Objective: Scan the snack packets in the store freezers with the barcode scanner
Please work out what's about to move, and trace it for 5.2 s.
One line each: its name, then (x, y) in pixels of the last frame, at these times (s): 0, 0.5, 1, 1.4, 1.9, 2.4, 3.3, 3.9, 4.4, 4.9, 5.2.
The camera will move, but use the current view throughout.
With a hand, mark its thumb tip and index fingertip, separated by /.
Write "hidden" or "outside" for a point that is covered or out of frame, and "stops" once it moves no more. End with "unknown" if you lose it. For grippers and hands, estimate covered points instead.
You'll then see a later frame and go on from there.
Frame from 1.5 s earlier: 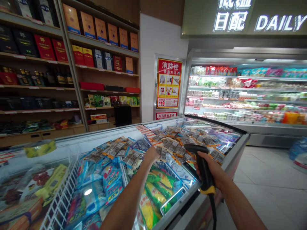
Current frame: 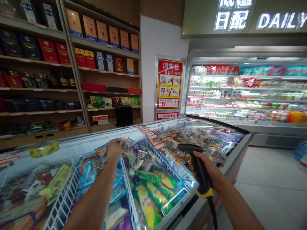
black and yellow barcode scanner: (198, 167) (209, 168) (207, 170) (193, 169) (190, 169) (186, 166) (198, 163) (211, 166) (201, 165) (193, 167) (189, 166)
orange-edged snack packet: hidden (167, 144) (163, 143) (155, 141) (155, 140) (152, 141) (140, 145) (129, 148) stops
orange-edged snack packet: hidden hidden hidden hidden hidden hidden hidden hidden (159, 145) (154, 140) (152, 141)
left hand: (121, 147)/(119, 145) (160, 145)/(159, 141) (161, 147)/(162, 145) (153, 145)/(152, 143) (152, 145)/(151, 142) (151, 150)/(152, 142) unknown
right hand: (193, 153)/(190, 160) (203, 155)/(200, 162) (200, 155)/(197, 163) (188, 155)/(185, 163) (185, 154)/(183, 163) (181, 151)/(178, 159) (193, 150)/(191, 157) (205, 153)/(203, 159) (196, 151)/(193, 158) (188, 153)/(185, 161) (183, 152)/(178, 158)

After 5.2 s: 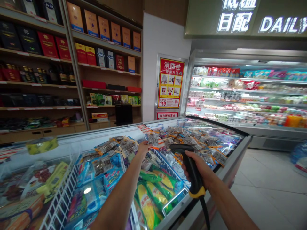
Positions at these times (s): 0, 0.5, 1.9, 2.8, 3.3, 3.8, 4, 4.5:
black and yellow barcode scanner: (191, 167) (196, 165) (220, 170) (198, 164) (197, 166) (204, 166) (206, 166) (218, 168)
orange-edged snack packet: (153, 140) (143, 141) (136, 150) (136, 150) (136, 150) hidden hidden hidden
orange-edged snack packet: hidden hidden (169, 144) (158, 140) (157, 140) (150, 144) (142, 143) hidden
left hand: (152, 145)/(151, 143) (140, 145)/(140, 142) (166, 146)/(164, 141) (156, 145)/(157, 138) (156, 148)/(157, 139) (148, 148)/(150, 140) (138, 149)/(141, 142) unknown
right hand: (185, 152)/(180, 158) (191, 151)/(188, 157) (214, 157)/(212, 163) (193, 150)/(190, 158) (191, 151)/(188, 159) (198, 151)/(196, 159) (202, 152)/(199, 159) (213, 154)/(209, 160)

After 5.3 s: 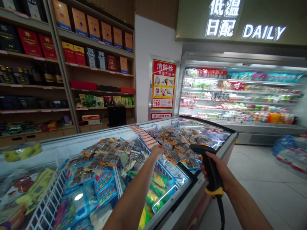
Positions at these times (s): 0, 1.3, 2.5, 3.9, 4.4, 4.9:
black and yellow barcode scanner: (210, 167) (197, 166) (223, 173) (188, 173) (189, 172) (188, 169)
orange-edged snack packet: hidden hidden (172, 158) hidden (149, 144) (149, 145)
right hand: (204, 153)/(201, 160) (192, 153)/(190, 160) (217, 161)/(213, 166) (182, 157)/(179, 165) (182, 157)/(180, 165) (182, 155)/(179, 163)

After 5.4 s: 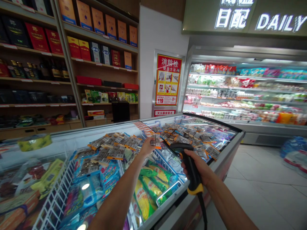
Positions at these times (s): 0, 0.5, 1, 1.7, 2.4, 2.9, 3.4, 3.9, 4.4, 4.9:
black and yellow barcode scanner: (189, 165) (190, 164) (190, 161) (187, 163) (216, 163) (234, 170) (231, 167) (215, 165) (197, 168) (201, 166)
orange-edged snack packet: (156, 141) (155, 142) (155, 142) (140, 140) (125, 137) hidden hidden hidden hidden hidden
orange-edged snack packet: hidden hidden hidden hidden hidden hidden (182, 148) (171, 146) (159, 137) (144, 138)
right hand: (184, 151)/(181, 158) (184, 149)/(181, 157) (185, 147)/(181, 154) (182, 148)/(178, 156) (211, 151)/(207, 156) (228, 158)/(224, 162) (225, 155)/(220, 159) (210, 151)/(205, 156) (191, 153)/(188, 160) (196, 152)/(192, 158)

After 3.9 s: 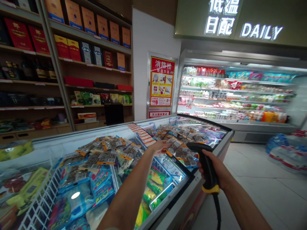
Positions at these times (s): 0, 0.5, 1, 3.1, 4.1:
black and yellow barcode scanner: (206, 165) (189, 170) (193, 167) (202, 170) (194, 170)
orange-edged snack packet: (165, 148) (153, 139) (138, 141) hidden hidden
orange-edged snack packet: hidden hidden hidden (159, 141) (153, 141)
left hand: (172, 146)/(173, 145) (152, 143)/(152, 139) (139, 142)/(137, 139) (160, 143)/(160, 143) (150, 143)/(152, 137)
right hand: (201, 151)/(197, 157) (183, 154)/(181, 162) (188, 153)/(185, 160) (196, 155)/(192, 161) (187, 155)/(184, 162)

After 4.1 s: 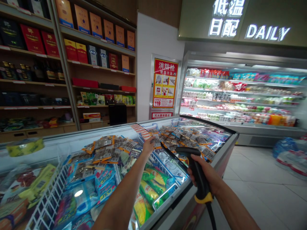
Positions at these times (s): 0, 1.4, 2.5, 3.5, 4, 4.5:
black and yellow barcode scanner: (197, 171) (216, 167) (218, 171) (203, 169) (217, 168) (221, 171)
orange-edged snack packet: hidden hidden (173, 143) (146, 142) (130, 141) (134, 143)
right hand: (191, 156)/(187, 163) (211, 154)/(208, 160) (212, 158)/(208, 163) (196, 155)/(194, 162) (212, 156)/(209, 161) (215, 157)/(212, 162)

